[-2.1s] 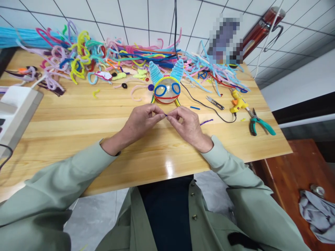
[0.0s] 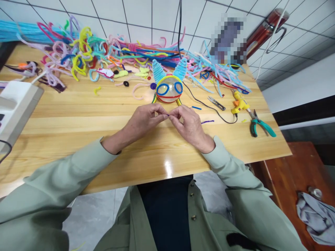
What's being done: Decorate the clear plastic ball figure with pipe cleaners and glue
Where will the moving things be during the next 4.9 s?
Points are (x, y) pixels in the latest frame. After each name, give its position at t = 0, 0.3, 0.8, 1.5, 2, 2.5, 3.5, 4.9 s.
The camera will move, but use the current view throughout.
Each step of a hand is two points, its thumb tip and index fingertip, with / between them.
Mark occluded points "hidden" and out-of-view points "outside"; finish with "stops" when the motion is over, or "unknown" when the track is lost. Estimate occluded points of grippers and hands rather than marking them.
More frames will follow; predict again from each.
left hand: (166, 116)/(165, 119) (171, 114)/(165, 116) (170, 112)/(167, 113) (169, 112)/(165, 115) (170, 110)/(165, 113) (170, 114)/(164, 116) (164, 117)/(166, 119) (174, 110)/(167, 114)

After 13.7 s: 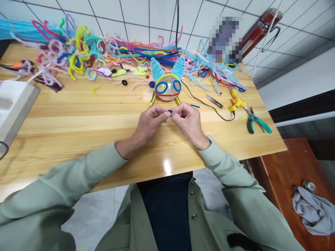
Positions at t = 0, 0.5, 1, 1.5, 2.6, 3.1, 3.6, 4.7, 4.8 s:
right hand: (170, 113)/(175, 117) (168, 112)/(172, 115) (170, 112)/(173, 115) (169, 111)/(171, 114) (167, 112)/(170, 112) (168, 112)/(172, 115) stops

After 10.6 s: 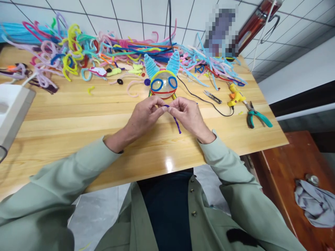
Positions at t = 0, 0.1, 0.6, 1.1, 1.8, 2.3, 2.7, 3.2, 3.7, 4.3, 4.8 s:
purple pipe cleaner: (167, 107) (167, 107) (167, 106) (169, 114) (167, 115) (168, 114) (174, 124) (180, 116) (180, 109) (196, 56) (210, 79)
teal-handled pliers: (254, 114) (254, 114) (254, 114) (254, 114) (254, 114) (254, 114) (254, 114) (253, 114) (240, 112) (207, 110) (199, 100)
left hand: (169, 108)/(164, 110) (169, 107)/(164, 110) (170, 105)/(164, 109) (167, 117)/(173, 113) (166, 114)/(163, 117) (168, 114)/(165, 116) (169, 123)/(166, 126) (172, 119)/(167, 121) (172, 113)/(167, 116) (177, 70)/(168, 76) (184, 88)/(177, 93)
right hand: (163, 108)/(170, 111) (163, 108)/(168, 110) (163, 106)/(169, 110) (168, 114)/(175, 117) (170, 115)/(171, 115) (177, 109)/(173, 111) (192, 120)/(192, 113) (243, 119)/(257, 117) unknown

